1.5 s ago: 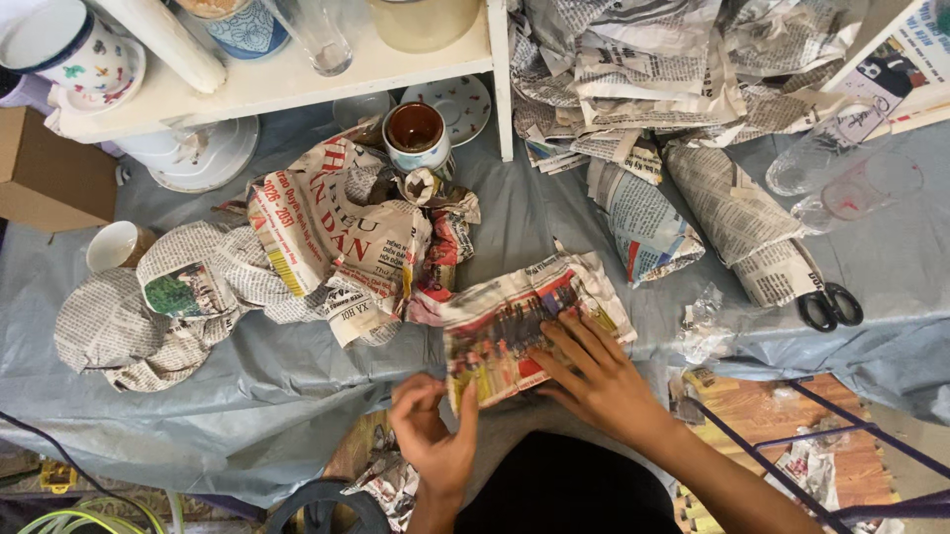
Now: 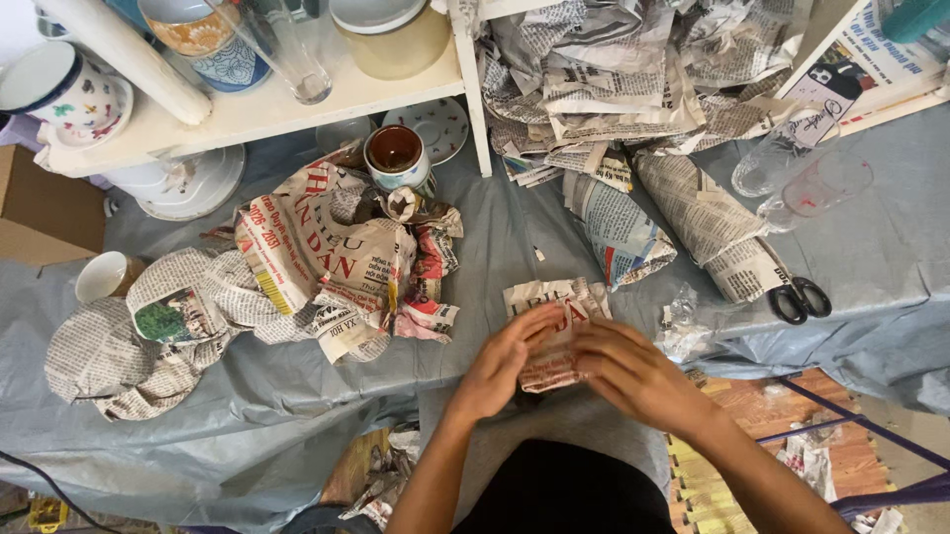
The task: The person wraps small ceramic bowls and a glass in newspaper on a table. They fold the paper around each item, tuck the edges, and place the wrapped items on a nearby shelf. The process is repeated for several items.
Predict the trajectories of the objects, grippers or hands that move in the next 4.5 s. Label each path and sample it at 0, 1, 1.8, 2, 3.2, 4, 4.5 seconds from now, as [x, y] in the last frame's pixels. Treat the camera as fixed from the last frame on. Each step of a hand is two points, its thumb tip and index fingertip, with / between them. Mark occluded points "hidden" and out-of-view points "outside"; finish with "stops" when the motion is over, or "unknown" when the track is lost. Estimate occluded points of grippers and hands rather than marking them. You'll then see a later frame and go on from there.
newspaper sheet with red print and colour photo: [557, 332] [551, 331] [627, 250] [668, 81] [654, 2] hidden hidden
left hand: [529, 341]/[555, 303] [527, 342]/[552, 314] [538, 338]/[538, 315] [545, 339]/[546, 319] stops
right hand: [584, 379]/[580, 364] [563, 351]/[555, 308] [672, 274]/[675, 255] [701, 122]/[688, 111] [660, 18]/[633, 14] [635, 114]/[622, 96] [581, 183]/[599, 156]

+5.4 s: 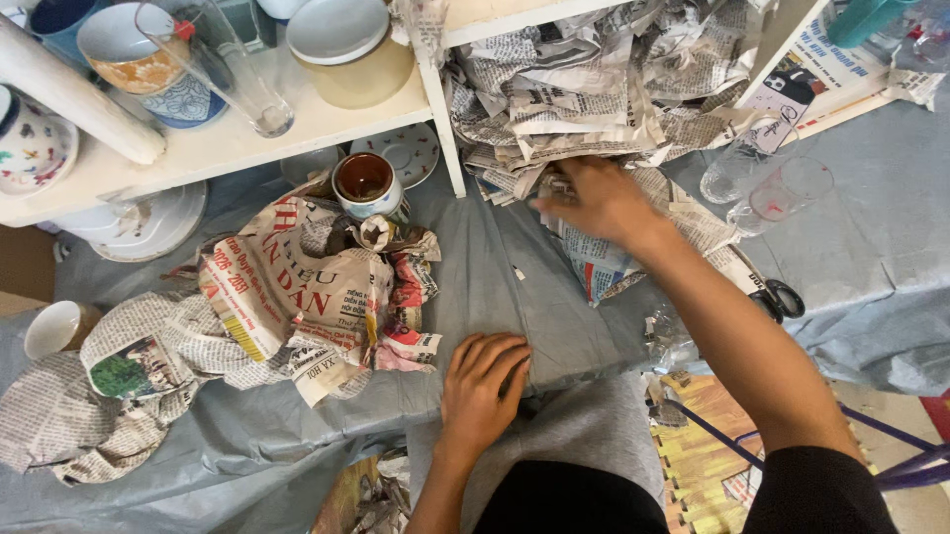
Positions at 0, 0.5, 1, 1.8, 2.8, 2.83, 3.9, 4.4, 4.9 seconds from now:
crumpled newspaper wrapper with yellow and pink patches: [561, 185] [591, 183] [528, 325] [523, 322] [526, 317] [528, 318] [543, 307] [548, 308] [534, 317]
left hand: [526, 364]/[526, 349] [532, 360]/[530, 347] [529, 366]/[494, 320] [515, 355]/[493, 335] [537, 354]/[534, 340] [540, 355]/[539, 339] [516, 340]/[494, 317] [480, 334]/[479, 326] [418, 327]/[427, 321]
right hand: [536, 206]/[560, 170] [574, 197]/[592, 166] [547, 372]/[548, 317] [555, 307]/[539, 289] [547, 343]/[551, 298] [548, 337]/[550, 304] [552, 324]/[557, 302] [546, 323]/[554, 303] [559, 318]/[567, 311]

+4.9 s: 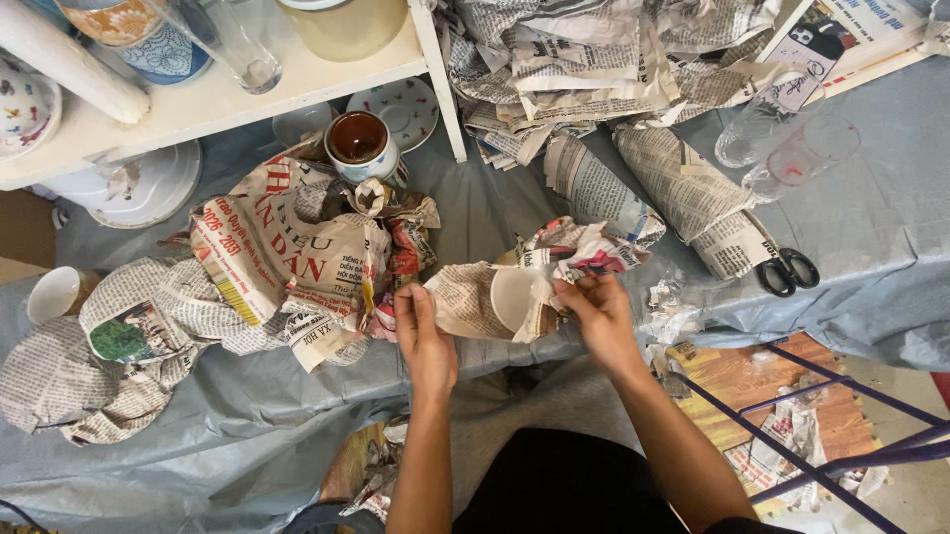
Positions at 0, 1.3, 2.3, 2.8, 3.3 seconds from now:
crumpled newspaper wrapper with yellow and pink patches: [534, 285] [513, 290] [517, 306] [528, 306] [534, 311]
left hand: [415, 294]/[425, 288] [509, 320]/[491, 293] [530, 394]/[541, 382] [516, 404]/[524, 392] [500, 411]/[503, 403]
right hand: [561, 286]/[569, 278] [549, 294]/[542, 291] [557, 302]/[581, 288] [597, 312]/[635, 257] [621, 305]/[644, 286]

